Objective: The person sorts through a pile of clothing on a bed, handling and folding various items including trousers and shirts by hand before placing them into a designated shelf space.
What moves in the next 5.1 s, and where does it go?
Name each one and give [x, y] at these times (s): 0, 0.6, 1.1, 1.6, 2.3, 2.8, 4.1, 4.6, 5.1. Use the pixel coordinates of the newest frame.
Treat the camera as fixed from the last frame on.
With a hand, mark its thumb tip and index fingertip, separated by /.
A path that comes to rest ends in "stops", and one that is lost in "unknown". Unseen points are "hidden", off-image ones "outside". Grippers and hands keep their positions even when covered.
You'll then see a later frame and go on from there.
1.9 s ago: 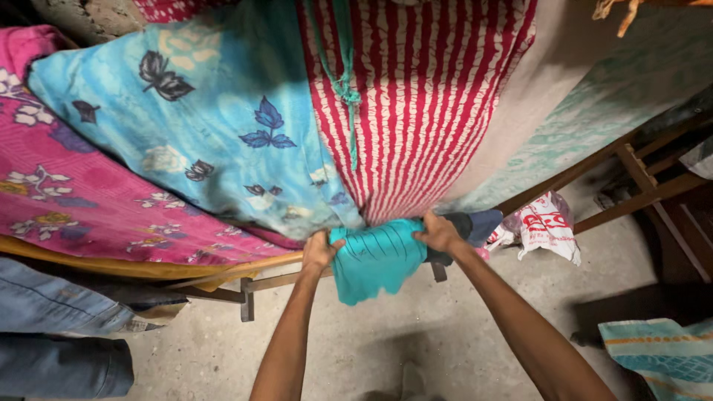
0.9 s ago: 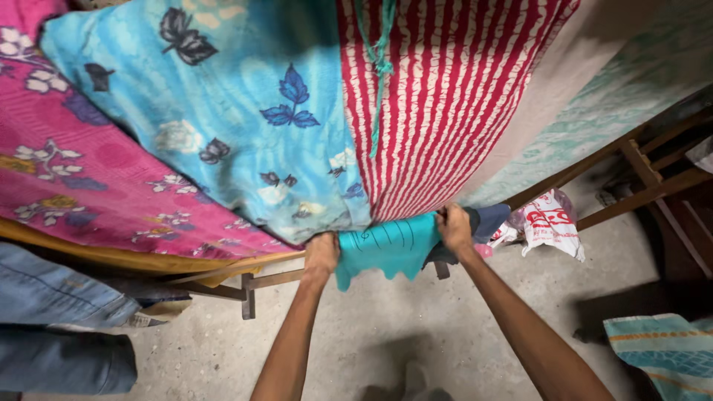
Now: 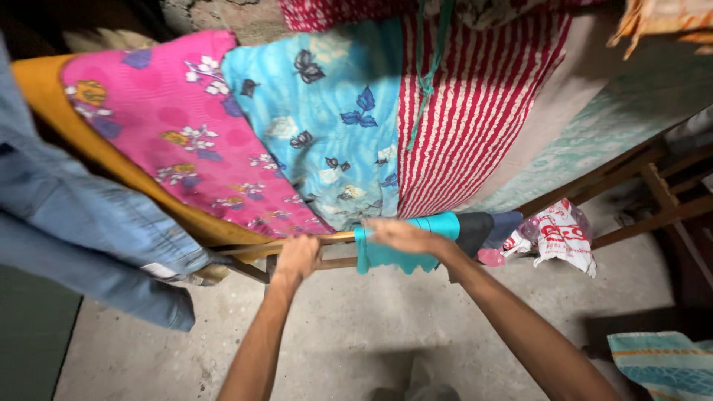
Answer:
left hand: [320, 252]/[315, 246] [346, 271]/[345, 257] [365, 249]/[360, 235] [318, 300]/[332, 281] outside outside unknown
right hand: [375, 235]/[366, 225] [437, 225]/[427, 208] [455, 266]/[439, 253] [575, 351]/[551, 332] outside unknown

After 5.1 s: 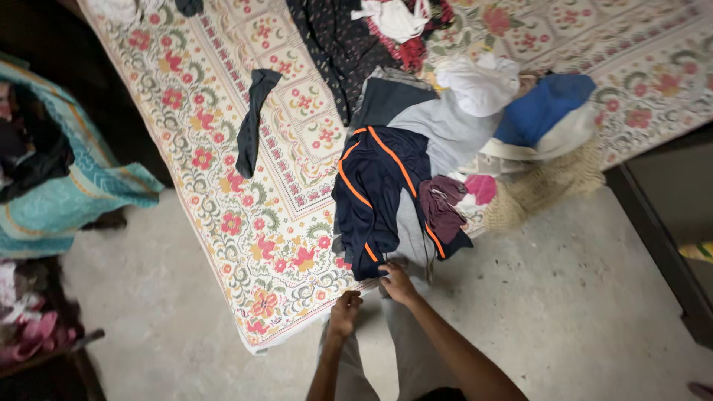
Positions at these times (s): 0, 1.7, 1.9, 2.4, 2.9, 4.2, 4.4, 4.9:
navy track pants with orange stripes: [377, 195] [308, 162] [277, 238] [167, 175] [290, 205] [189, 195] [172, 208] [184, 224]
left hand: [358, 293]/[360, 290] [249, 213]/[271, 219] [93, 200]/[145, 193] unknown

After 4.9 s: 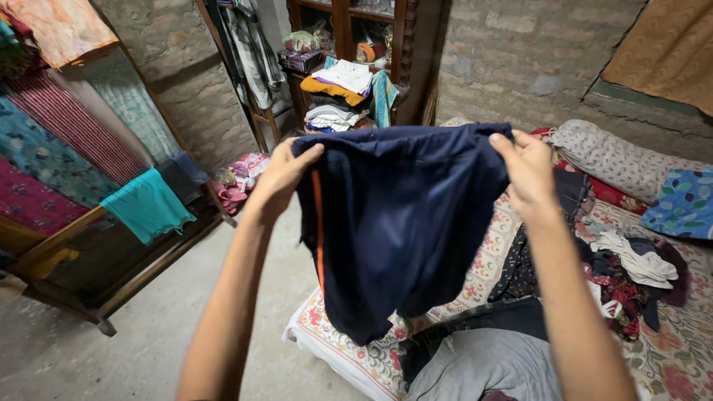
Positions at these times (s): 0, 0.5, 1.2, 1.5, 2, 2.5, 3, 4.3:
navy track pants with orange stripes: [396, 228] [382, 241] [400, 206] [430, 167] [413, 180] [444, 82] [418, 143] [383, 262]
left hand: [324, 145]/[329, 149] [394, 158]/[406, 159] [365, 137]/[370, 117] [384, 76]/[385, 63] [382, 105]/[374, 117] [432, 32]/[440, 12] [387, 171]/[392, 155] [371, 237]/[365, 235]
right hand: [492, 139]/[485, 133] [392, 177]/[398, 168] [443, 154]/[444, 110] [463, 95]/[473, 63] [453, 112]/[449, 102] [501, 37]/[511, 20] [436, 176]/[437, 164] [408, 240]/[410, 238]

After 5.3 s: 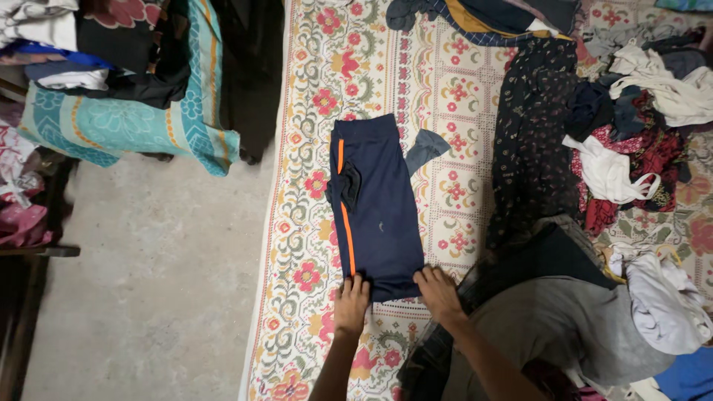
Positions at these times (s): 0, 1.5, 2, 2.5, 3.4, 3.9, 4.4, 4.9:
navy track pants with orange stripes: [375, 212] outside hidden outside outside outside outside outside

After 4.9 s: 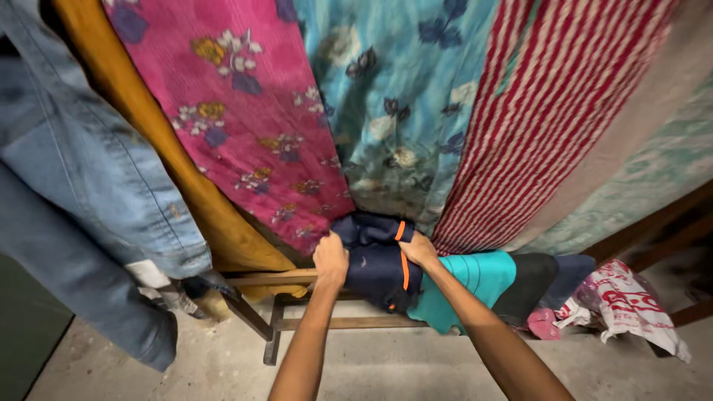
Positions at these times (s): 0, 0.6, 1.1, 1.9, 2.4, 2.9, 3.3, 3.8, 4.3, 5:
navy track pants with orange stripes: [377, 265] [380, 305] [385, 291] [382, 275] stops
left hand: [342, 247]/[335, 239] [345, 263]/[333, 256] [351, 259]/[342, 260] [330, 300]/[323, 274] [299, 300]/[301, 280] outside unknown
right hand: [398, 234]/[402, 232] [393, 253]/[399, 258] [402, 249]/[408, 248] [441, 315]/[439, 290] [510, 320]/[494, 303] outside unknown

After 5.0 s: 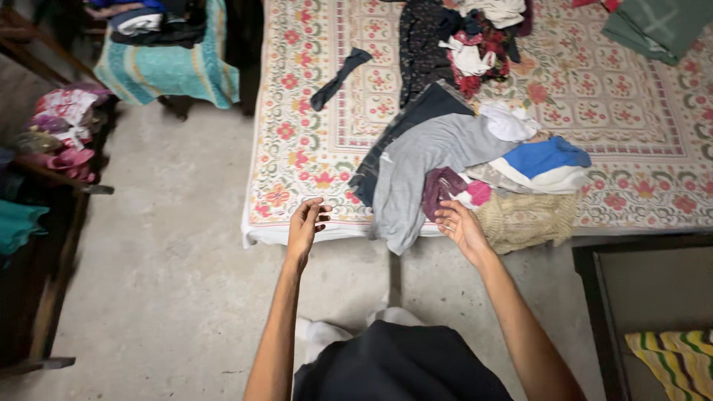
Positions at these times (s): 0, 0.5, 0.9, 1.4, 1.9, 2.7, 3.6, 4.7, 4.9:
grey sweatpants: [418, 162] [418, 162] [418, 162] [413, 151] [410, 152] [404, 86] outside outside outside
left hand: [315, 204]/[323, 200] [370, 214]/[374, 216] [372, 229]/[368, 226] [376, 230]/[369, 225] [370, 199]/[368, 194] [389, 31]/[390, 24] outside outside outside
right hand: [456, 202]/[443, 204] [448, 222]/[439, 225] [409, 240]/[410, 237] [394, 239]/[397, 238] [416, 220]/[416, 221] [382, 136]/[431, 73] outside outside outside

